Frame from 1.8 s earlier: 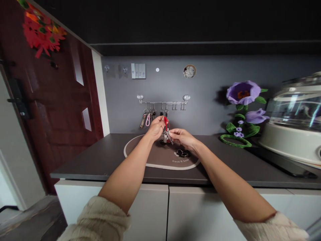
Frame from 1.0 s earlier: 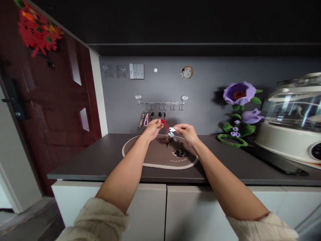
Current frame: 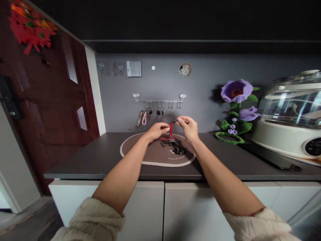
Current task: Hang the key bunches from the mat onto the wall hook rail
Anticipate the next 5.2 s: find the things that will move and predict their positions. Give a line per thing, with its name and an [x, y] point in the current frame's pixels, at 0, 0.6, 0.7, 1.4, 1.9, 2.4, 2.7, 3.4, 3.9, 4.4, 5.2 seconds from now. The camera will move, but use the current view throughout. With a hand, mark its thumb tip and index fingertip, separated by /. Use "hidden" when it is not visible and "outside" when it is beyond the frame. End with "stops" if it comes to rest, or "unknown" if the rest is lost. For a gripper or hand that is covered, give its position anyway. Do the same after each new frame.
key bunch with red strap: [172, 132] [165, 126] [165, 127] [169, 132] [172, 120] [169, 113] [170, 112] [169, 116] stops
left hand: [170, 129]/[172, 128] [167, 120]/[165, 122] [167, 120]/[165, 121] [170, 123]/[169, 123] [163, 119]/[162, 123] [161, 121]/[161, 124] [160, 121]/[161, 124] [159, 123]/[160, 125] [161, 126]/[160, 127] [165, 137]/[166, 138] [166, 137]/[168, 137]
right hand: [178, 118]/[178, 118] [175, 122]/[175, 122] [172, 124]/[172, 124] [170, 123]/[169, 124] [172, 111]/[173, 112] [171, 103]/[170, 104] [172, 104]/[170, 104] [174, 106]/[170, 106] [172, 112]/[171, 109] [174, 137]/[173, 137] [174, 135]/[173, 136]

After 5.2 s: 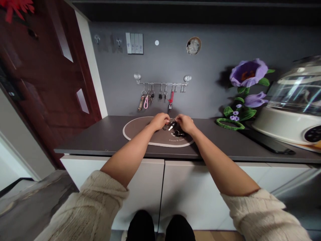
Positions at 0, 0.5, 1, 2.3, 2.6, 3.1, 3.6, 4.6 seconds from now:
small bunch of black-headed keys: [172, 125] [173, 122] [173, 118] [180, 94] [179, 94] [179, 98] stops
left hand: [168, 121]/[171, 121] [171, 116]/[173, 116] [173, 112]/[173, 115] [170, 113]/[171, 115] [169, 113]/[170, 115] [169, 113]/[170, 115] [173, 115]/[171, 116] [174, 133]/[176, 132]
right hand: [177, 120]/[175, 120] [176, 114]/[175, 116] [176, 112]/[175, 114] [181, 91]/[180, 91] [180, 90]/[180, 90] [179, 93]/[180, 94] [181, 100]/[181, 98] [181, 126]/[179, 125]

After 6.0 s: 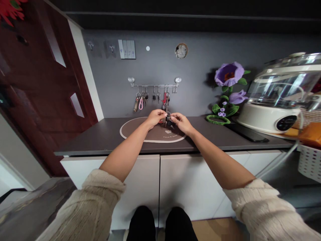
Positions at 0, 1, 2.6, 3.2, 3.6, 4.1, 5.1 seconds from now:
key bunch with large black fob: [169, 119] [173, 119] [174, 101] stops
left hand: [168, 114]/[166, 115] [166, 112]/[165, 115] [160, 111]/[161, 114] [157, 109]/[159, 113] [156, 112]/[157, 112] [158, 119]/[160, 119] [158, 118]/[160, 119]
right hand: [171, 117]/[170, 116] [175, 112]/[176, 114] [175, 94]/[175, 95] [176, 97]/[174, 97] [173, 100]/[173, 98] [168, 121]/[167, 121] [167, 119]/[166, 118]

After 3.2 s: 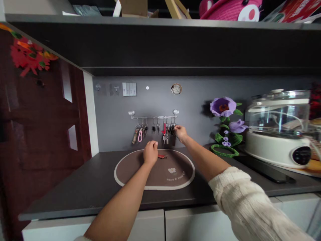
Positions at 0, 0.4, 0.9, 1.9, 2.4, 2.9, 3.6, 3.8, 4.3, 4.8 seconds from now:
key with small red tag: [162, 157] [162, 157] [162, 157] [162, 156] [165, 152] [171, 147] [178, 127] [177, 125] [177, 128] [176, 131]
left hand: [156, 142]/[158, 145] [155, 145]/[156, 145] [158, 153]/[159, 153] [158, 152]/[160, 152] [159, 149]/[161, 149] [163, 149]/[164, 150] [168, 151]/[167, 154] [168, 151]/[166, 154] [168, 150]/[166, 153] [166, 151]/[164, 153]
right hand: [174, 128]/[173, 127] [172, 132]/[172, 129] [168, 155]/[167, 155] [168, 152]/[166, 152] [168, 146]/[168, 147] [173, 142]/[172, 143] [179, 121]/[177, 123] [179, 121]/[176, 122] [177, 124]/[175, 125] [180, 132]/[177, 132]

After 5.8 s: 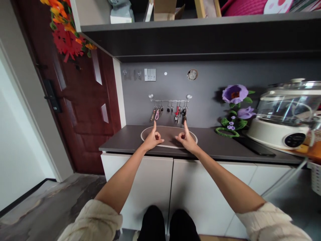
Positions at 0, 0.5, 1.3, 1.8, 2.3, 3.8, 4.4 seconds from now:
key bunch with red strap: [177, 115] [177, 115] [177, 111] [181, 110] [181, 108] [182, 107] [182, 115]
small bunch of black-headed keys: [181, 112] [181, 112] [180, 111] [185, 108] [185, 106] [184, 98] [182, 101]
key bunch with large black fob: [184, 114] [184, 114] [183, 112] [187, 109] [188, 106] [186, 96] [185, 100]
key bunch with pink loop: [157, 114] [157, 114] [160, 111] [159, 106] [163, 104] [168, 111] [161, 116]
key bunch with brown strap: [153, 115] [153, 115] [158, 111] [156, 106] [161, 104] hidden hidden
bunch of dark and silver keys: [161, 110] [161, 110] [163, 110] [161, 106] [165, 104] [169, 106] [163, 110]
left hand: [164, 140]/[155, 122] [160, 122]/[151, 113] [167, 109]/[161, 111] [163, 105]/[159, 106] [168, 105]/[164, 105] [174, 109]/[171, 109] [167, 113]/[164, 113]
right hand: [177, 137]/[185, 122] [184, 121]/[190, 115] [174, 110]/[185, 110] [181, 107]/[184, 107] [183, 105]/[185, 106] [182, 101]/[183, 100] [179, 105]/[180, 104]

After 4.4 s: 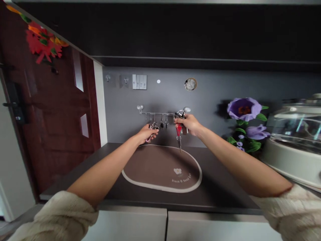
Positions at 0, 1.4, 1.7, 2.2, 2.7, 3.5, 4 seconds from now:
key bunch with large black fob: [183, 115] [170, 160] [170, 160] [170, 160] [170, 160] [170, 160] hidden
key bunch with pink loop: [150, 134] [142, 161] stops
bunch of dark and silver keys: [154, 127] [152, 157] stops
black-headed key: [162, 125] [164, 118] [162, 122] hidden hidden hidden hidden
left hand: [160, 131]/[156, 129] [148, 147]/[148, 150] [146, 145]/[147, 146] [149, 146]/[148, 143] [137, 136]/[134, 156] [142, 135]/[138, 145] [151, 147]/[152, 147]
right hand: [175, 120]/[177, 119] [166, 120]/[166, 121] [163, 125]/[163, 127] [166, 154]/[164, 150] [182, 141]/[184, 160] [173, 135]/[171, 148] [161, 143]/[159, 141]

